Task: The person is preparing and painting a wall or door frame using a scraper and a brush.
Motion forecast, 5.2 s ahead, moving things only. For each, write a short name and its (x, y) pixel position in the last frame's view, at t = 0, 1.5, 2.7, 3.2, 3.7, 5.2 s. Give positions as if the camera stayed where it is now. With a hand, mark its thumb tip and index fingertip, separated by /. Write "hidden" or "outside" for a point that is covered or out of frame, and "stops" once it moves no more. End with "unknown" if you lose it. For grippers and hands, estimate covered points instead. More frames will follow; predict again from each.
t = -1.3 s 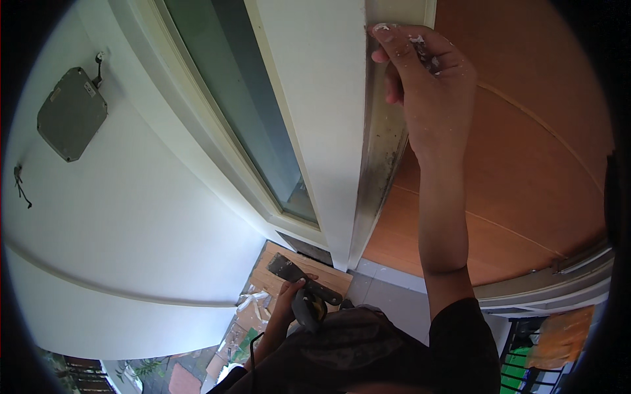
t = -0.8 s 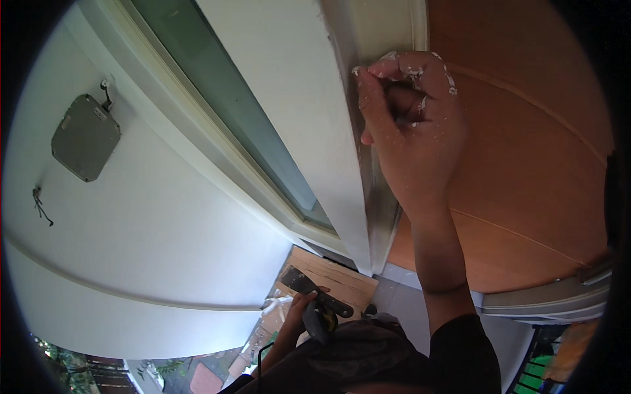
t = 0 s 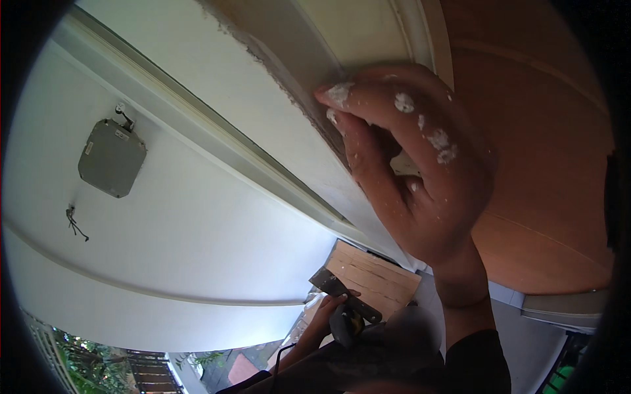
metal putty scraper with dark handle: (344, 295) (343, 298) (346, 299) (347, 299) (345, 299) (325, 286)
left hand: (344, 296)/(356, 294) (344, 299)/(354, 297) (345, 301)/(356, 297) (345, 301)/(356, 298) (343, 302)/(355, 297) (333, 292)/(348, 276)
right hand: (351, 111)/(336, 89) (365, 174)/(342, 147) (334, 143)/(348, 127) (341, 137)/(353, 120) (392, 131)/(371, 122) (350, 319)/(354, 296)

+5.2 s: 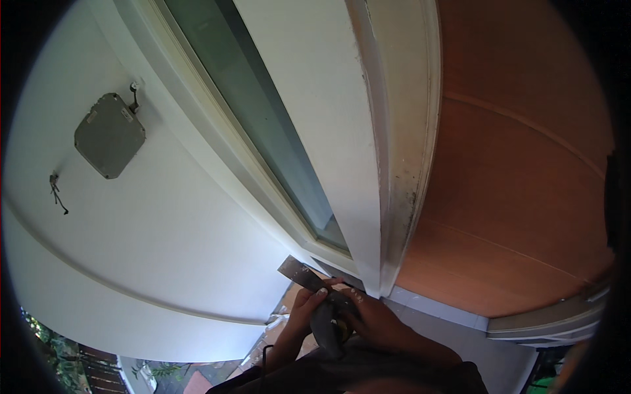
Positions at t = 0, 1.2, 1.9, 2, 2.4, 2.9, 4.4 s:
metal putty scraper with dark handle: (317, 286) (487, 49) (459, 59) (476, 52) (472, 145) (317, 293) (319, 290)
black and yellow hand sanding block: (330, 329) (332, 341) (334, 343) (334, 343) (335, 335) (341, 337) (340, 332)
left hand: (325, 290)/(337, 278) (336, 308)/(350, 304) (336, 310)/(350, 307) (336, 308)/(350, 304) (331, 299)/(346, 288) (328, 294)/(344, 287) (328, 289)/(340, 286)
right hand: (342, 315)/(343, 295) (512, 80)/(520, 51) (493, 87)/(505, 61) (506, 87)/(519, 61) (496, 197)/(499, 188) (389, 249)/(390, 214) (430, 78)/(365, 55)

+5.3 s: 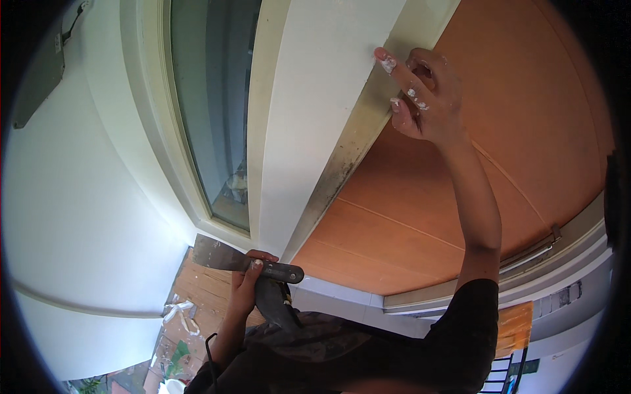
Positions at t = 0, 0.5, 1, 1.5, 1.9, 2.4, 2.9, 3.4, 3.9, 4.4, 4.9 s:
right hand: (398, 93)/(378, 59) (397, 94)/(375, 65) (400, 101)/(385, 66) (389, 108)/(382, 67) (385, 110)/(381, 69) (367, 112)/(372, 72) (357, 117)/(365, 74) (348, 121)/(357, 77) (342, 128)/(347, 81) (337, 129)/(347, 83) (320, 134)/(343, 84)

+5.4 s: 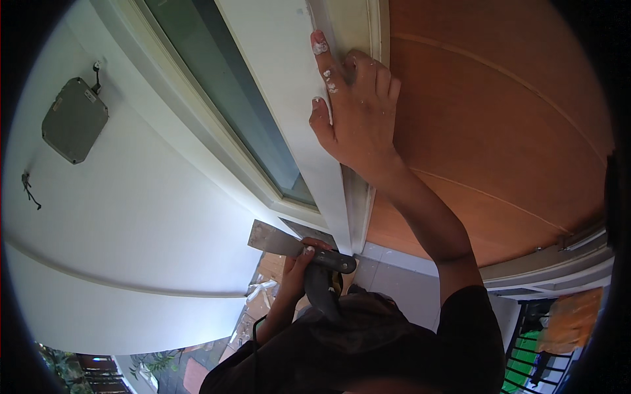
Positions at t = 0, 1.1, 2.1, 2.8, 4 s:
metal putty scraper with dark handle: (301, 249) (293, 259) (290, 250) (250, 296) (230, 328)
black and yellow hand sanding block: (323, 290) (316, 296) (315, 282) (273, 313) (251, 343)
left hand: (310, 248)/(320, 245) (302, 259)/(311, 253) (296, 249)/(306, 246) (251, 294)/(261, 290) (230, 326)/(240, 321)
right hand: (328, 100)/(321, 43) (337, 70)/(351, 7) (360, 187)/(349, 177) (313, 264)/(315, 266) (366, 4)/(374, 13)

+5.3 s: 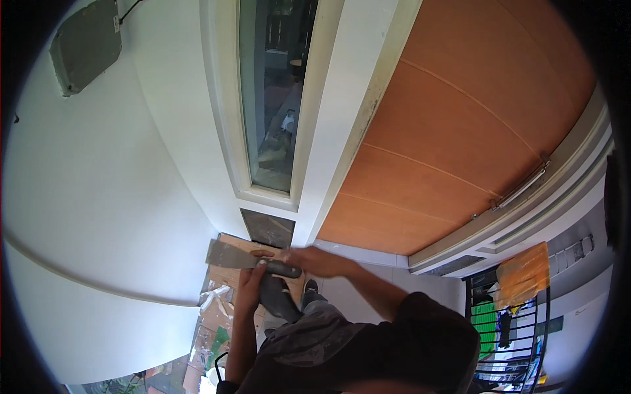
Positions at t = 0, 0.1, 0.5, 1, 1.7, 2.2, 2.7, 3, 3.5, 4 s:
metal putty scraper with dark handle: (254, 261) (270, 248) (416, 105) (418, 49) (424, 47) (432, 45) (424, 44) (427, 48) (422, 44) (420, 52)
black and yellow hand sanding block: (278, 296) (293, 284) (341, 249) (351, 213) (351, 212) (352, 216) (352, 219) (352, 221) (350, 223) (337, 215)
left hand: (262, 262)/(267, 254) (277, 253)/(280, 241) (347, 216)/(352, 203) (353, 185)/(357, 180) (351, 184)/(356, 181) (350, 188)/(354, 184) (349, 190)/(353, 187) (347, 193)/(353, 190) (343, 193)/(349, 191) (323, 184)/(331, 187)
right hand: (287, 258)/(285, 263) (296, 259)/(293, 264) (436, 121)/(439, 121) (441, 60)/(443, 63) (449, 59)/(451, 58) (454, 54)/(452, 58) (449, 54)/(448, 56) (448, 55)/(447, 57) (444, 52)/(442, 57) (446, 60)/(443, 67)

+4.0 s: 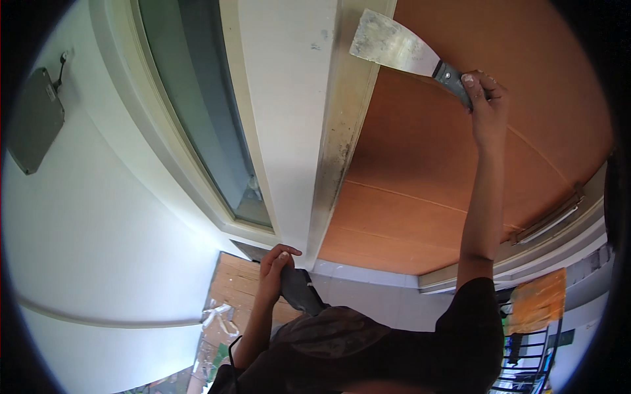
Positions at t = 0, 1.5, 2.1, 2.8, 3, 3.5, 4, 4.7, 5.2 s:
metal putty scraper with dark handle: (419, 59) (392, 45) (388, 41) (387, 42) (390, 43) (390, 42) (384, 173) (245, 287) (206, 369)
black and yellow hand sanding block: (301, 291) (309, 281) (310, 280) (313, 279) (314, 278) (313, 279) (316, 282) (275, 297) (222, 354)
left hand: (285, 253)/(298, 253) (297, 245)/(307, 245) (298, 245)/(309, 245) unknown
right hand: (463, 72)/(459, 82) (444, 53)/(444, 63) (431, 42)/(433, 51) (443, 47)/(439, 53) (447, 50)/(443, 54) (433, 40)/(429, 46) (422, 165)/(420, 157) (304, 272)/(307, 280) (253, 351)/(258, 351)

